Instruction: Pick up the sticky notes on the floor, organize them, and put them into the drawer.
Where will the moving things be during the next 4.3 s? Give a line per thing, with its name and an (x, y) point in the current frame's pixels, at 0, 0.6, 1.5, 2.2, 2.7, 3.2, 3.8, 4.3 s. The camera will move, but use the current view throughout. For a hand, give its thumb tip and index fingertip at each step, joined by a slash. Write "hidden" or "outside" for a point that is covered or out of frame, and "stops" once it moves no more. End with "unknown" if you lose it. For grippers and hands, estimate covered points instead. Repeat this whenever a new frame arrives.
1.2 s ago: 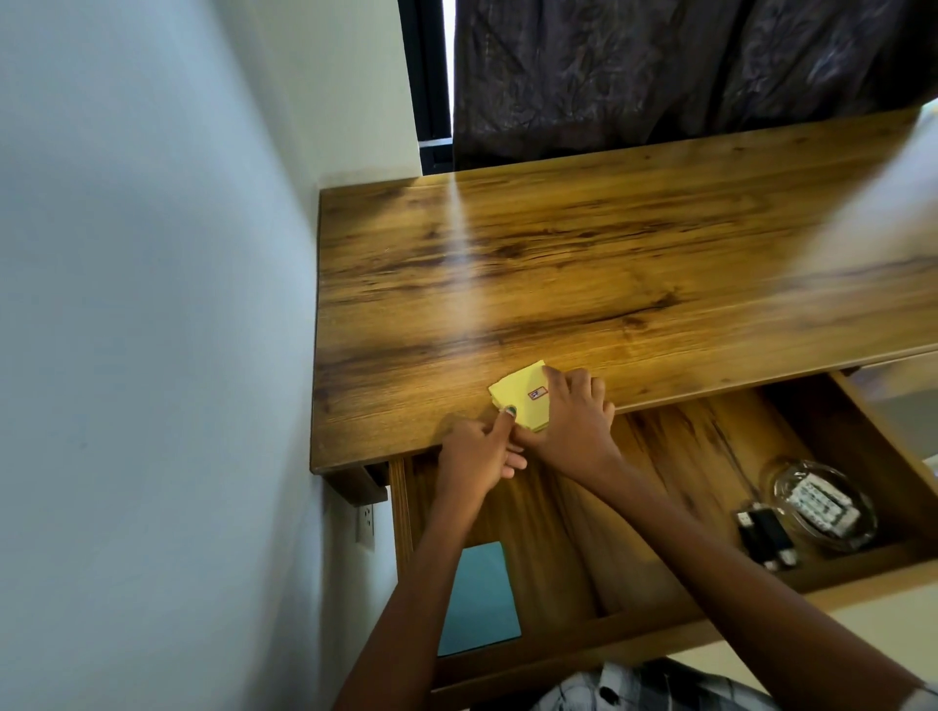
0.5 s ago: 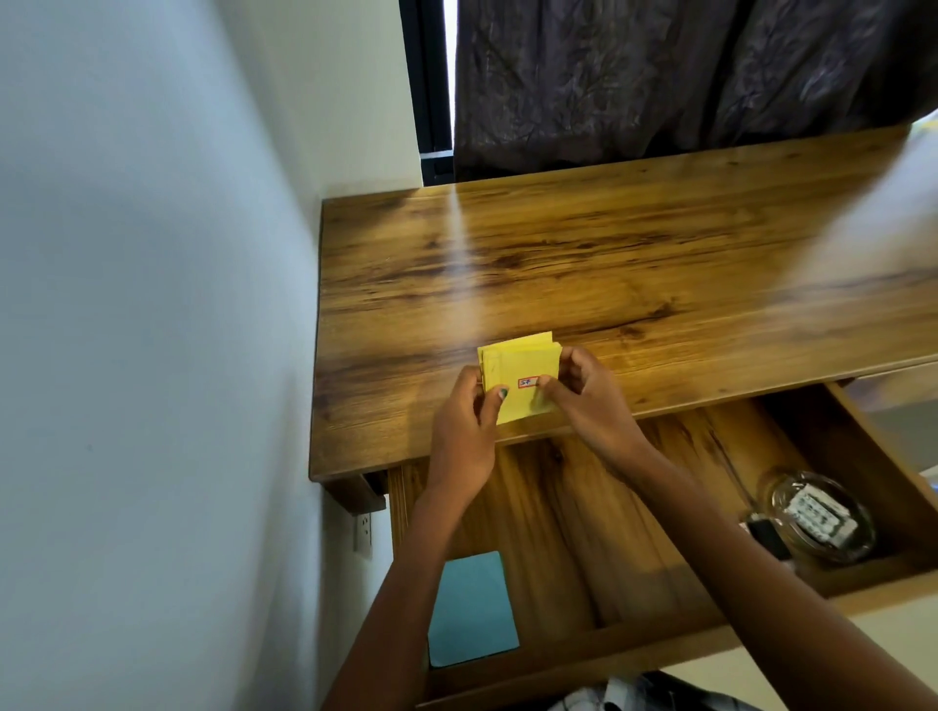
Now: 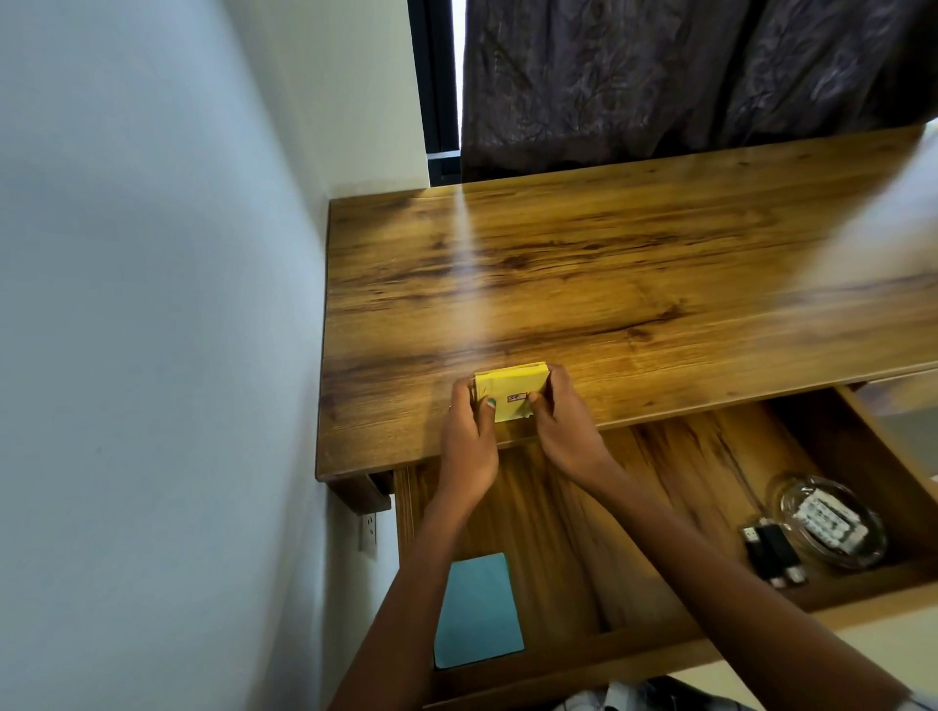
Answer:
yellow sticky note stack: (511, 391) (508, 496) (471, 622) (479, 589) (479, 589) (479, 589) hidden hidden
wooden desk drawer: (652, 532) (652, 532) (652, 532) (662, 534) (669, 527) (659, 500) (643, 443) (631, 435)
left hand: (487, 397)/(487, 381) (483, 495)/(481, 469) (456, 550)/(463, 545) (586, 597)/(577, 569) (632, 664)/(583, 623) (613, 604)/(555, 553) (566, 469)/(512, 408) (539, 436)/(517, 397)
right hand: (532, 390)/(530, 376) (529, 489)/(522, 471) (499, 596)/(492, 562) (589, 610)/(579, 605) (650, 632)/(627, 607) (616, 607)/(604, 551) (569, 468)/(567, 401) (580, 435)/(563, 396)

